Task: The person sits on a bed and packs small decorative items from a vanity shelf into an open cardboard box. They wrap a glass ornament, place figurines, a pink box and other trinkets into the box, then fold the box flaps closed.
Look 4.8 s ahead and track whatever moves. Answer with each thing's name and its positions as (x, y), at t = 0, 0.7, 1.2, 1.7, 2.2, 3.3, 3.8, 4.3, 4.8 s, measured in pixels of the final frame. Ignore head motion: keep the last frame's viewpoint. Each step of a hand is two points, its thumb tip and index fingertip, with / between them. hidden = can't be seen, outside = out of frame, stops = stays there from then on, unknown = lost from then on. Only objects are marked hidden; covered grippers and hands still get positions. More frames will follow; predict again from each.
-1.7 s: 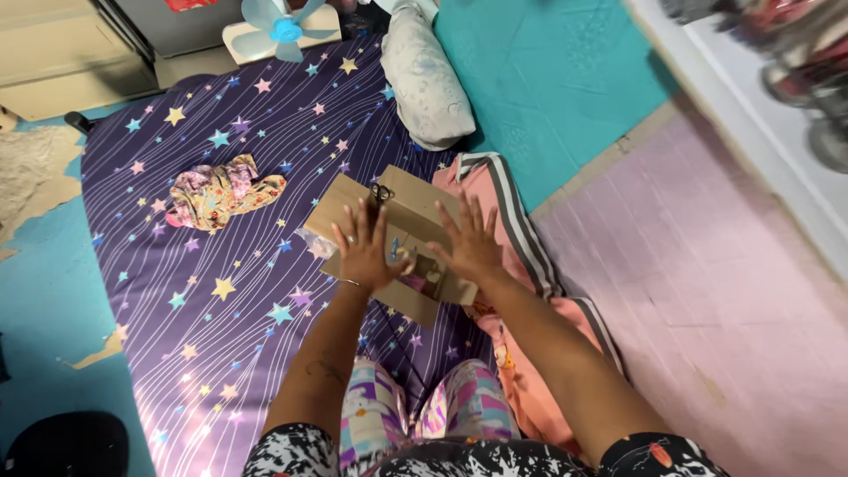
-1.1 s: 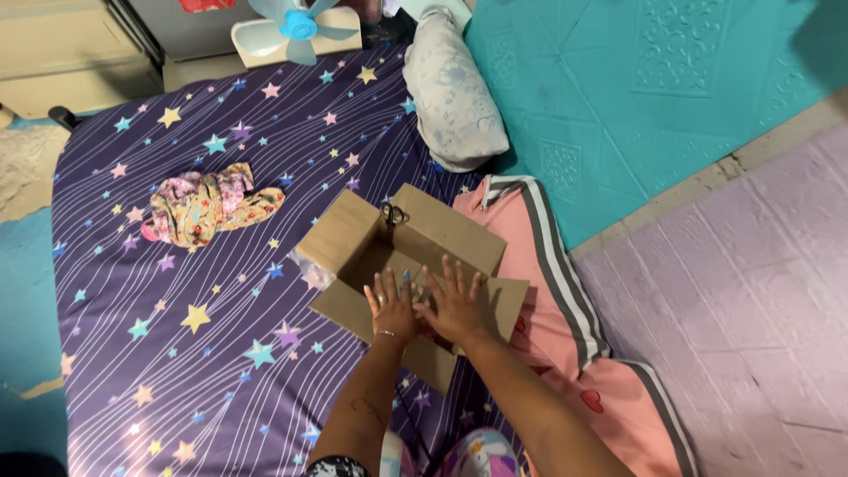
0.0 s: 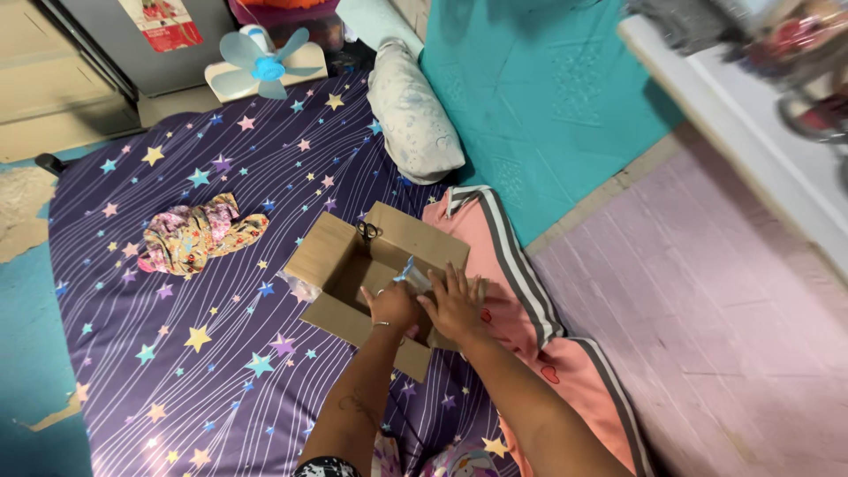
clear gift bag with blue bow: (412, 278) (605, 456) hidden hidden hidden hidden hidden outside outside
left hand: (416, 297)/(407, 291) (448, 287)/(438, 283) (579, 190)/(551, 206) outside outside outside outside outside outside
right hand: (421, 298)/(432, 270) (487, 289)/(503, 246) (599, 270)/(628, 199) (813, 237)/(803, 194) outside unknown

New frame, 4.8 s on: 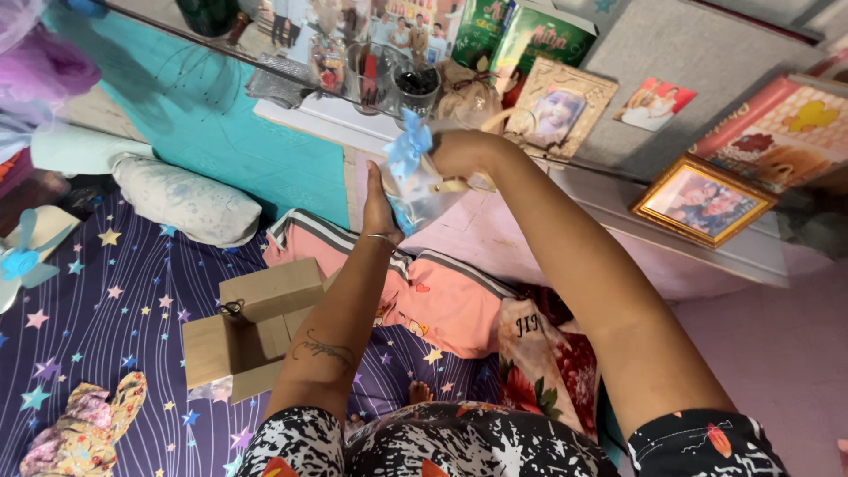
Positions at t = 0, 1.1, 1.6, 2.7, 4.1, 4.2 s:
clear gift bag with blue bow: (420, 186) (493, 177) (527, 182) (509, 184) (458, 188) (454, 188)
left hand: (368, 163)/(405, 158) (443, 155)/(477, 154) (478, 155)/(512, 155) (461, 154)/(492, 159) (415, 156)/(447, 163) (409, 156)/(440, 165)
right hand: (428, 168)/(429, 170) (633, 217)/(636, 200) (628, 200)/(635, 173) (549, 176)/(527, 156) (455, 181)/(451, 173) (451, 183)/(447, 174)

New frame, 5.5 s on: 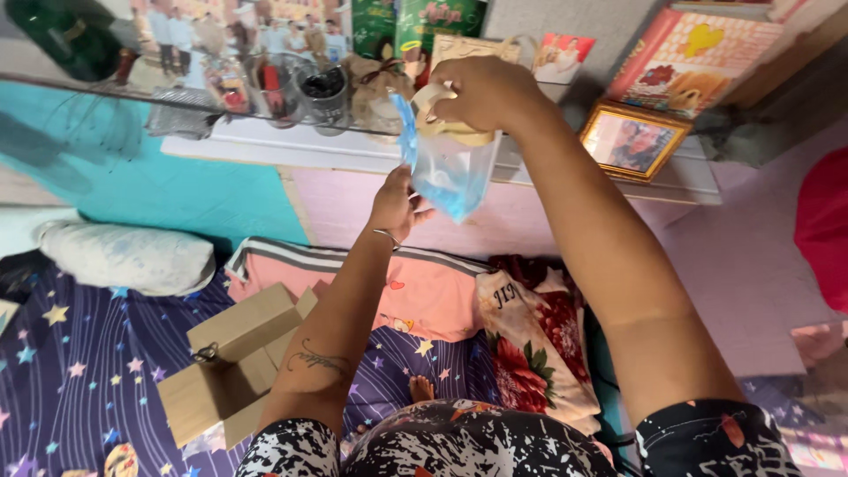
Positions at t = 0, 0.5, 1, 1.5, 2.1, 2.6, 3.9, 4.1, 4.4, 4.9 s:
clear gift bag with blue bow: (450, 166) (520, 145) (560, 128) (561, 127) (558, 131) (558, 148) (621, 166) (495, 273) (404, 350) (404, 350)
glass ball lamp with wooden base and white cord: (435, 106) (522, 91) (566, 56) (570, 7) (544, 9) (522, 67) (504, 92) (513, 92) (528, 94) (507, 118)
left hand: (405, 168)/(418, 168) (520, 174)/(485, 126) (547, 157)/(507, 111) (550, 153)/(510, 98) (544, 147)/(525, 120) (544, 173)/(513, 133) (563, 175)/(538, 136) (567, 179)/(563, 149) (545, 153)/(538, 151) (482, 111)/(467, 83)
right hand: (436, 116)/(435, 82) (516, 103)/(517, 72) (569, 52)/(576, 22) outside outside (524, 35)/(519, 27) (506, 62)/(493, 69) (516, 62)/(502, 68) (531, 67)/(518, 88) (508, 88)/(493, 101)

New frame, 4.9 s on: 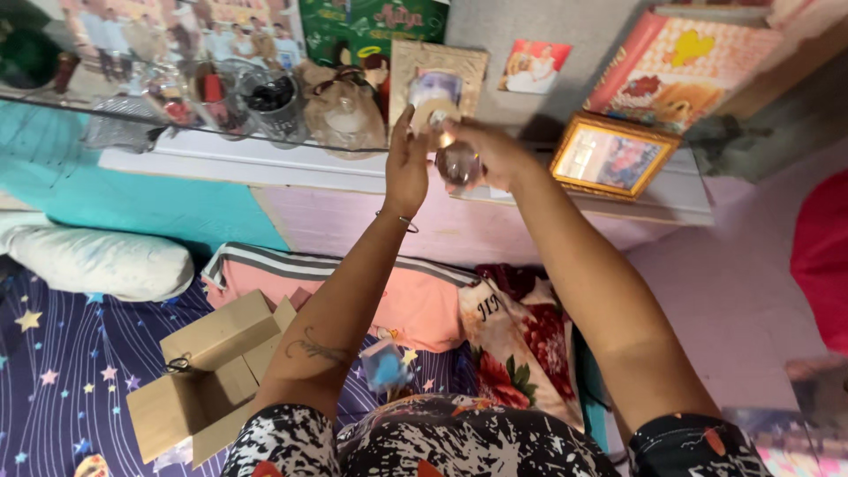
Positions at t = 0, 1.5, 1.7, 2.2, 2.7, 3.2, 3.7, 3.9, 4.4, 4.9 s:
glass ball lamp with wooden base and white cord: (452, 150) (344, 147) (342, 151) (342, 136) (352, 154) (288, 149) (246, 173) (208, 155) (118, 130) (111, 105)
left hand: (427, 140)/(411, 108) (262, 116)/(350, 132) (267, 115)/(347, 135) (301, 112)/(348, 120) (332, 124)/(361, 139) (252, 116)/(299, 130) (226, 146)/(257, 157) (187, 132)/(228, 144) (82, 103)/(132, 116) (79, 80)/(125, 93)
right hand: (449, 118)/(437, 130) (358, 137)/(307, 76) (355, 135)/(301, 107) (367, 136)/(332, 89) (362, 149)/(328, 111) (316, 119)/(310, 154) (276, 131)/(267, 141) (249, 110)/(233, 127) (143, 139)/(151, 105) (112, 141)/(125, 84)

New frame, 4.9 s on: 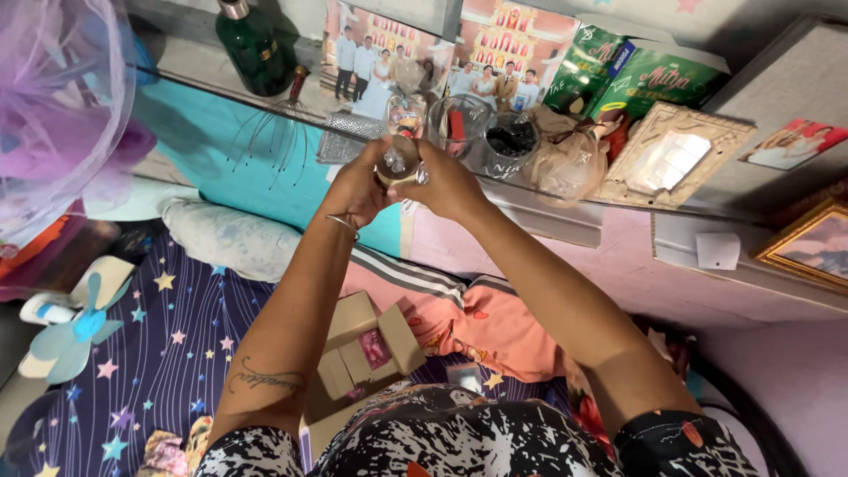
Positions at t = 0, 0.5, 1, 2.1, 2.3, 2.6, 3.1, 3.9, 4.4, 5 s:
glass ball lamp with wooden base and white cord: (398, 160) (381, 161) (344, 155) (228, 133) (206, 136) (191, 142) (237, 121) (224, 84) (255, 56) (288, 81)
wire head massager with wooden handle: (281, 122) (281, 122) (281, 122) (229, 104) (199, 91) (167, 68) (198, 66) (178, 56) (174, 49) (174, 49)
left hand: (384, 138)/(404, 148) (367, 139)/(377, 153) (328, 134)/(338, 155) (194, 108)/(226, 123) (172, 113)/(203, 126) (157, 118)/(184, 126) (208, 96)/(235, 111) (192, 57)/(225, 81) (233, 26)/(256, 46) (268, 51)/(270, 65)
right hand: (395, 194)/(410, 142) (375, 191)/(393, 151) (334, 184)/(350, 137) (263, 115)/(264, 117) (237, 112)/(236, 103) (205, 99)/(202, 87) (270, 75)/(277, 70) (235, 60)/(251, 64) (281, 22)/(295, 73) (289, 54)/(297, 61)

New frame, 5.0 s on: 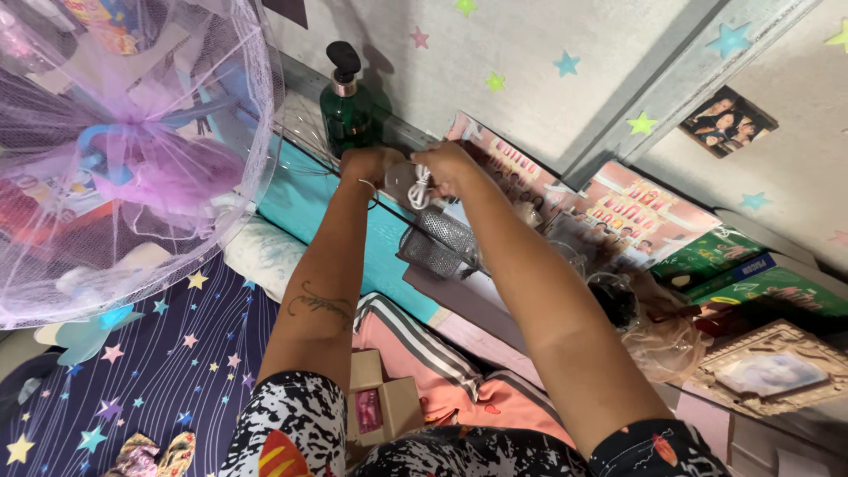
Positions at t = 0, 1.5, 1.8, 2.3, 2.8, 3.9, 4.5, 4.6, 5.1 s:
glass ball lamp with wooden base and white cord: (395, 170) (406, 174) (406, 171) (414, 173) (414, 173) hidden hidden hidden hidden
small pink box: (368, 409) (368, 409) (368, 409) (368, 409) (368, 409) (368, 409) (382, 434) (380, 436) (379, 423)
left hand: (388, 141)/(383, 151) (397, 170)/(385, 164) (395, 169)/(389, 162) (338, 198)/(336, 198) (312, 332)/(308, 318) outside/(368, 467) (379, 461)/(360, 446) (375, 459)/(359, 443) (372, 451)/(355, 445)
right hand: (408, 152)/(412, 157) (417, 161)/(419, 142) (423, 163)/(423, 155) (340, 191)/(342, 186) (335, 307)/(335, 298) (401, 469)/(391, 451) (390, 459)/(381, 451) stops

